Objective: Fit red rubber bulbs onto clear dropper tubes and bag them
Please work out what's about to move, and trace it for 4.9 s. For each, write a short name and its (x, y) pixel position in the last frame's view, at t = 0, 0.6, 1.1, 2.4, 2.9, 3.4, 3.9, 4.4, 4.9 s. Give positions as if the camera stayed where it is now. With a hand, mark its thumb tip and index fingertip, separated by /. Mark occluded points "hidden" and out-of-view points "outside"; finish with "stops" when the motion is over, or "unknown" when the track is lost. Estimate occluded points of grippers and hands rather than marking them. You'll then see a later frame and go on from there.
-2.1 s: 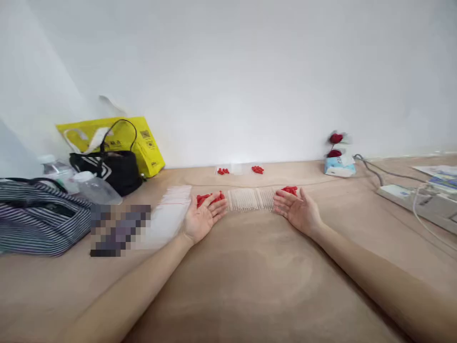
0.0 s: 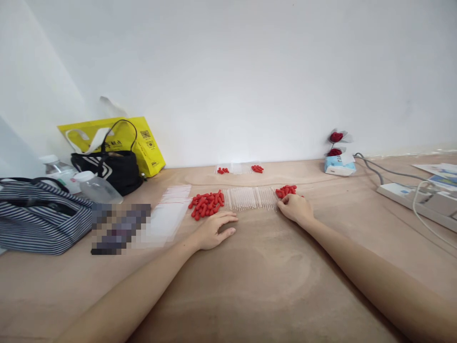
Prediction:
clear dropper tube: hidden hidden hidden (257, 198) (259, 201) (252, 206) (236, 208) (225, 205) (235, 210)
right hand: (282, 204)/(282, 207) (286, 206)/(287, 210) (287, 209)/(287, 211) (270, 209)/(272, 212) (270, 210)/(272, 213) (267, 215)/(269, 216) (248, 226)/(249, 228) (293, 195)/(299, 195) (306, 195)/(308, 188)

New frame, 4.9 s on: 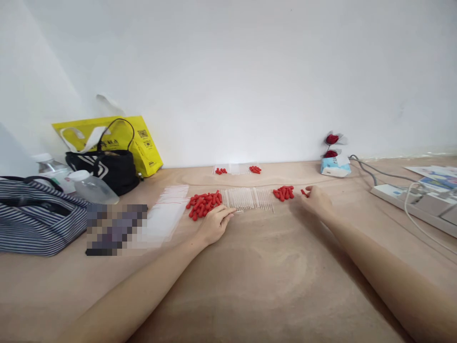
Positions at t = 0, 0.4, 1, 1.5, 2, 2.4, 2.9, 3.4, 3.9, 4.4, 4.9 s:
clear dropper tube: (233, 211) (234, 209) (238, 210) (240, 212) (240, 213) (242, 214) (241, 215) (241, 215) (242, 214) (248, 208) (272, 200)
red rubber bulb: (304, 192) (261, 203) (253, 209) (254, 212) (255, 214) (254, 214) (253, 217) (255, 214) (255, 213) (261, 192) (272, 185)
left hand: (232, 214)/(238, 212) (234, 211)/(237, 212) (238, 212)/(241, 211) (240, 214)/(245, 213) (240, 215)/(245, 215) (240, 216)/(245, 216) (241, 218)/(246, 217) (242, 217)/(245, 215) (243, 216)/(245, 216) (242, 214)/(245, 211) (240, 215)/(242, 214)
right hand: (303, 196)/(305, 189) (259, 205)/(254, 202) (252, 213)/(249, 212) (251, 214)/(252, 215) (252, 217)/(252, 217) (252, 215)/(251, 216) (250, 219)/(249, 219) (250, 221)/(250, 216) (251, 216)/(251, 215) (257, 196)/(254, 190) (270, 188)/(271, 184)

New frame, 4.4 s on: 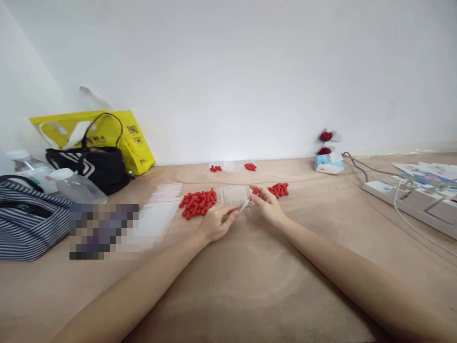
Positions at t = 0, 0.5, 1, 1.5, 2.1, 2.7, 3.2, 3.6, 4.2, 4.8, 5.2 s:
clear dropper tube: (243, 207) (267, 198) (266, 199) hidden hidden hidden hidden hidden hidden hidden hidden
red rubber bulb: (256, 191) (266, 183) (265, 186) stops
clear dropper tube: hidden hidden hidden hidden (241, 201) (224, 201) (231, 206) (231, 205) (234, 206) (236, 209) (237, 212)
red rubber bulb: hidden hidden hidden hidden hidden hidden (290, 189) (270, 192) (248, 206) (250, 208) (250, 211)
left hand: (237, 213)/(240, 210) (235, 213)/(237, 213) (235, 214)/(237, 215) (235, 215)/(238, 216) (234, 204)/(237, 206) (224, 203)/(227, 202) (229, 208)/(231, 208) (229, 208)/(231, 209) (232, 209)/(235, 209) (231, 210)/(238, 211) (234, 213)/(238, 213)
right hand: (252, 194)/(249, 188) (265, 186)/(266, 183) (268, 189)/(270, 193) (268, 201)/(271, 202) (251, 201)/(255, 207) (285, 186)/(288, 187) (285, 189)/(287, 192) (266, 193)/(265, 191) (247, 210)/(245, 209) (247, 210)/(246, 213) (245, 213)/(246, 216)

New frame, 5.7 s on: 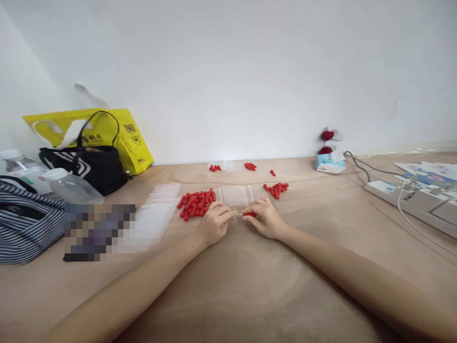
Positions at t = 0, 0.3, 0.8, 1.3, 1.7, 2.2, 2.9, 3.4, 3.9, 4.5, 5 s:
clear dropper tube: (236, 214) (237, 213) (238, 213) (244, 207) (271, 198) (274, 201) hidden hidden hidden hidden hidden
red rubber bulb: (249, 214) (249, 212) (250, 213) (255, 194) (267, 181) (268, 180) hidden hidden hidden hidden hidden
red rubber bulb: (273, 172) (273, 172) (273, 172) (273, 172) hidden hidden (267, 173) (272, 188) (262, 189) (280, 188) (279, 189)
left hand: (234, 216)/(240, 216) (235, 215)/(239, 216) (235, 215)/(238, 216) (239, 217)/(244, 211) (238, 215)/(241, 217) (239, 216)/(241, 220) (239, 200)/(238, 199) (253, 188)/(247, 186) (252, 188)/(248, 187) (261, 191)/(252, 188) (252, 188)/(246, 189)
right hand: (244, 219)/(243, 218) (244, 217)/(242, 215) (246, 216)/(247, 217) (249, 198)/(250, 187) (265, 184)/(265, 178) (267, 181)/(266, 182) (265, 176)/(267, 178) (266, 191)/(267, 193) (262, 191)/(262, 193) (273, 186)/(274, 181) (272, 188)/(273, 186)

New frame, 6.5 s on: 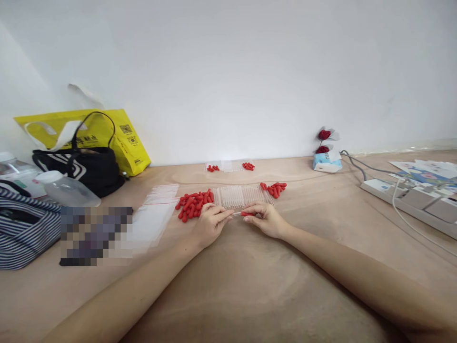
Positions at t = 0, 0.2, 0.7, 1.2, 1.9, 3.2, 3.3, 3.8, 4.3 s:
red rubber bulb: (248, 214) (249, 215) (248, 218) (246, 218) (245, 219) (268, 177) (266, 180) stops
clear dropper tube: (234, 213) (236, 216) (236, 219) (237, 218) (236, 219) (270, 194) (270, 197) hidden hidden
right hand: (244, 219)/(240, 216) (245, 217)/(241, 219) (245, 222)/(243, 222) (246, 219)/(244, 217) (243, 221)/(243, 221) (265, 182)/(267, 179) (263, 184)/(265, 180) (269, 198)/(270, 202) (269, 201)/(266, 202)

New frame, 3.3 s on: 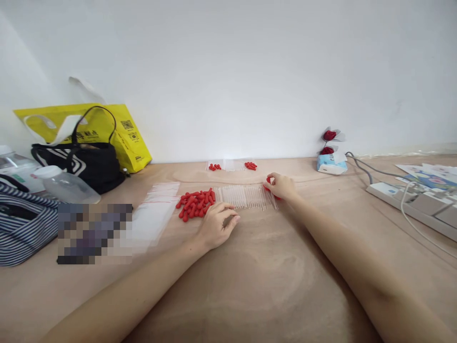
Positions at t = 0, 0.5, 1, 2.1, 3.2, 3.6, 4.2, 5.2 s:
clear dropper tube: hidden hidden hidden (224, 195) (233, 207) (235, 209) (238, 215) (238, 216)
red rubber bulb: hidden hidden hidden (284, 181) (248, 206) (249, 210) (249, 216) (247, 217)
left hand: (237, 217)/(238, 218) (237, 218)/(237, 220) (236, 218)/(237, 220) (224, 202)/(229, 197) (229, 210)/(233, 209) (230, 214)/(237, 211) (227, 218)/(241, 216) (236, 218)/(237, 217)
right hand: (265, 184)/(268, 180) (272, 199)/(273, 203) (271, 202)/(269, 203) (283, 180)/(280, 180) (248, 211)/(243, 206) (245, 214)/(242, 213) (245, 219)/(243, 218) (246, 218)/(244, 217)

